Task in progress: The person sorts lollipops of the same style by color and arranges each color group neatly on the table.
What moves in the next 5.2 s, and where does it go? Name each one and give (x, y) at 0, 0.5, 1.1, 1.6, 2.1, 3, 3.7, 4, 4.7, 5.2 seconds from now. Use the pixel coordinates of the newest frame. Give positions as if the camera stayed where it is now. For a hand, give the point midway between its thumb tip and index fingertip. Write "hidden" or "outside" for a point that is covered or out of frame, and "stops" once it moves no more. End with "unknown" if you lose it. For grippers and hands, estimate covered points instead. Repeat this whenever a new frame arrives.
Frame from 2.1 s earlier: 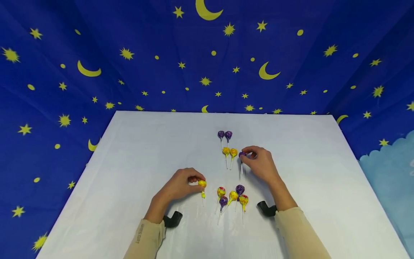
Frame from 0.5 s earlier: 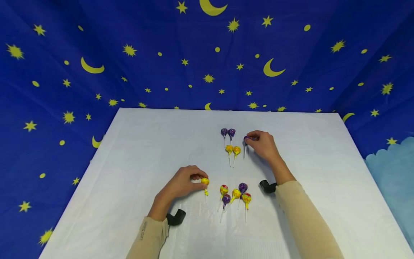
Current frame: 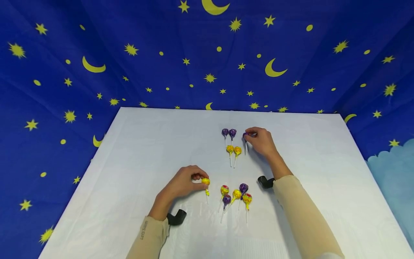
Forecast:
right hand: (244, 134) (242, 129) (239, 129) (238, 128) (240, 129) (242, 136) (242, 144) (243, 149) (240, 168) (240, 182)

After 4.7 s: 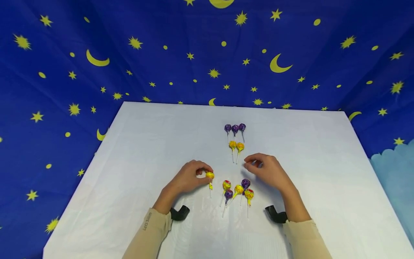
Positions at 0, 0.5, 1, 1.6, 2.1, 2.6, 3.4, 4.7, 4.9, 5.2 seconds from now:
yellow lollipop: (210, 176) (210, 175) (210, 176) (211, 176) (214, 173) (219, 162) (223, 150) (226, 144) stops
left hand: (210, 177) (210, 177) (210, 177) (211, 177) (215, 174) (220, 163) (224, 149) (227, 144) stops
right hand: (243, 164) (243, 178) (242, 183) stops

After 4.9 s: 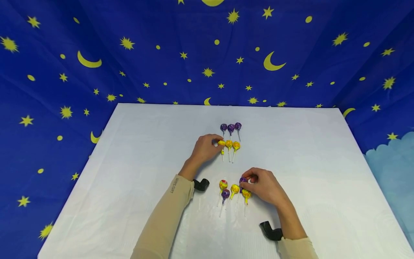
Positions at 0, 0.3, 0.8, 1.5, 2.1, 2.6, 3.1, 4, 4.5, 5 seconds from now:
left hand: (222, 143) (221, 141) (216, 139) (218, 153) (224, 172) (223, 180) (223, 185) stops

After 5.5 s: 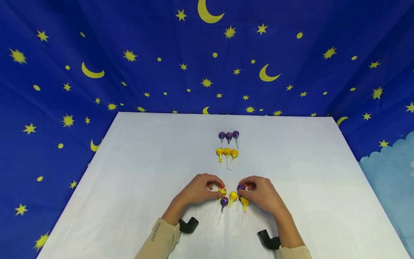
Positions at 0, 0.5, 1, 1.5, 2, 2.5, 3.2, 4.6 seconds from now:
purple lollipop: (241, 189) (242, 182) (244, 172) (246, 163) (247, 155) (246, 150) (247, 142) (243, 135)
right hand: (237, 189) (238, 183) (240, 172) (242, 163) (244, 155) (243, 150) (244, 142) (241, 135)

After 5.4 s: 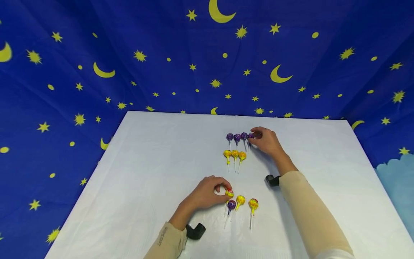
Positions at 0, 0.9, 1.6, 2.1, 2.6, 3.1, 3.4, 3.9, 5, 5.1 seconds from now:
right hand: (248, 135) (252, 139) (257, 152) (256, 161) (253, 174) (245, 187) (241, 193) (239, 196) stops

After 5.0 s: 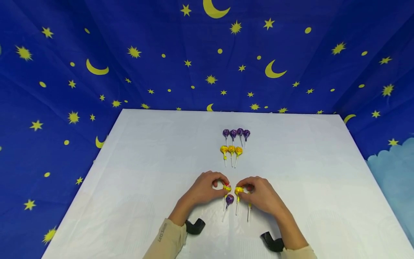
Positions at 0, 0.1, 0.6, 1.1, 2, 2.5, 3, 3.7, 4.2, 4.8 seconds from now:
yellow lollipop with red label: (227, 188) (227, 188) (225, 182) (222, 169) (217, 154) (217, 151) stops
left hand: (226, 188) (227, 188) (225, 182) (221, 169) (217, 154) (217, 151) (216, 149) (216, 149) (214, 151) (218, 159)

